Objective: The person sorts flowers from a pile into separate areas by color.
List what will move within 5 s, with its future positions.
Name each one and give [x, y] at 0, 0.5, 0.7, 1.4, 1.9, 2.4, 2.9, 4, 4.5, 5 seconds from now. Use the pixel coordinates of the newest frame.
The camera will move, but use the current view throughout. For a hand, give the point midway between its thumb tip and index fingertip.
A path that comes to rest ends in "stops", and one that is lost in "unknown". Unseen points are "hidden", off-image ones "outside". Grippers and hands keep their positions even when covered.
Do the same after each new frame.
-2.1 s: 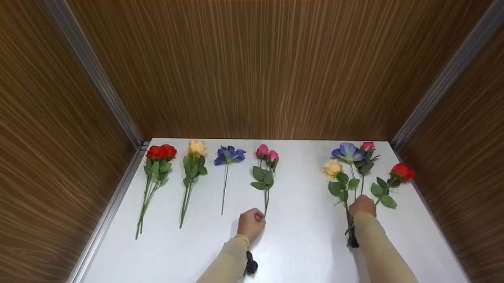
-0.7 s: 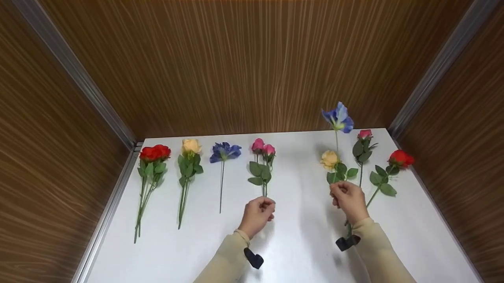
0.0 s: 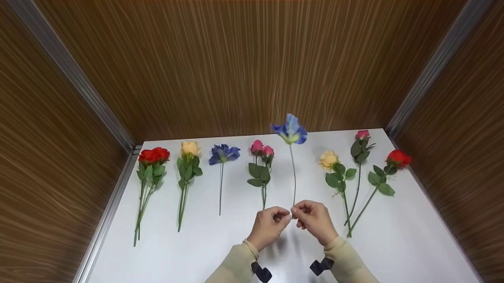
light blue iris: [291, 149] [274, 157] [273, 158] [245, 149] [224, 144] [222, 148] [225, 155] stops
left hand: [293, 211] [290, 204] [288, 204] [252, 190] [230, 182] [225, 182] [227, 190] stops
right hand: [296, 208] [287, 216] [285, 217] [336, 208] [357, 210] [358, 212] [364, 213] stops

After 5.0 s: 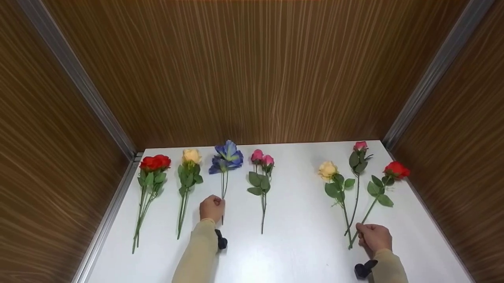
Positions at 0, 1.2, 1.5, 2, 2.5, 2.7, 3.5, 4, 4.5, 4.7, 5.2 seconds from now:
large red rose: [381, 191] [381, 194] [382, 195] [384, 195] [372, 166] [358, 152] [268, 164] [240, 187] [238, 182] [226, 175] [177, 174]
left hand: [228, 199] [223, 197] [226, 196] [234, 197] [243, 198] [245, 199] [278, 203] [288, 206] [281, 203] [265, 197] [215, 195]
right hand: [361, 226] [363, 227] [363, 227] [365, 226] [364, 211] [358, 209] [316, 208] [299, 216] [300, 216] [311, 217] [340, 223]

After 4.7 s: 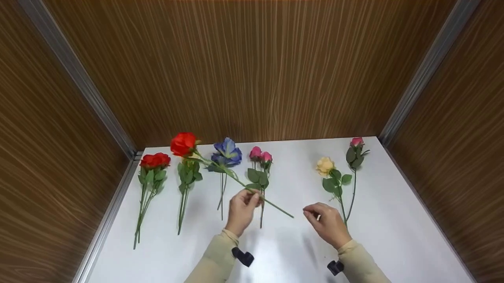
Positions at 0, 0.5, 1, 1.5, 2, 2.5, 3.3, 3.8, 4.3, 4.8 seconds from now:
large red rose: [224, 170] [177, 170] [145, 162] [146, 162] [145, 170] [153, 175] [153, 176] [154, 176] [155, 177] [156, 185]
left hand: [263, 192] [215, 191] [169, 192] [143, 200] [143, 205] [149, 210] [147, 212] [148, 213] [150, 214] [152, 214]
right hand: [308, 210] [337, 216] [344, 218] [346, 221] [346, 225] [350, 227] stops

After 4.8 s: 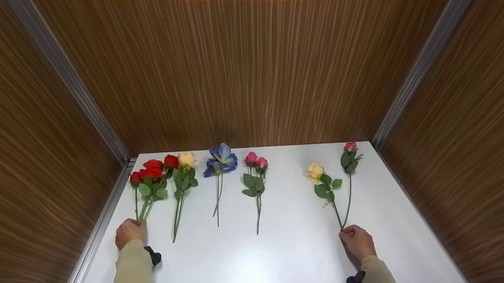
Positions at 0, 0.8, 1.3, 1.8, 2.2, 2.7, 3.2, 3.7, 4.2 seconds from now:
pale yellow rose: [328, 192] [328, 192] [312, 183] [276, 174] [251, 180] [252, 179] [219, 168] [183, 178] [182, 189]
left hand: [146, 222] [147, 220] [163, 196] [240, 192] [277, 209] [274, 212] [232, 201] [186, 209] [179, 223]
right hand: [346, 231] [346, 230] [335, 222] [303, 218] [284, 223] [278, 230] [311, 229] [330, 230] [331, 234]

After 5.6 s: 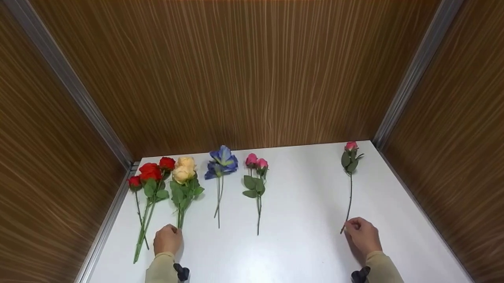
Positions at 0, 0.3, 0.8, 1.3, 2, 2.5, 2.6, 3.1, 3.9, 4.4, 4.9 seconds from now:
pink rosebud stem: [350, 171] [350, 171] [350, 171] [349, 170] [312, 161] [268, 163] [263, 163] [263, 170] [251, 170] [255, 171] [256, 173]
left hand: [184, 229] [184, 228] [184, 228] [184, 229] [223, 200] [272, 206] [274, 207] [271, 207] [258, 207] stops
right hand: [350, 221] [351, 215] [348, 213] [352, 214] [322, 212] [283, 219] [279, 219] [272, 219] [261, 223] stops

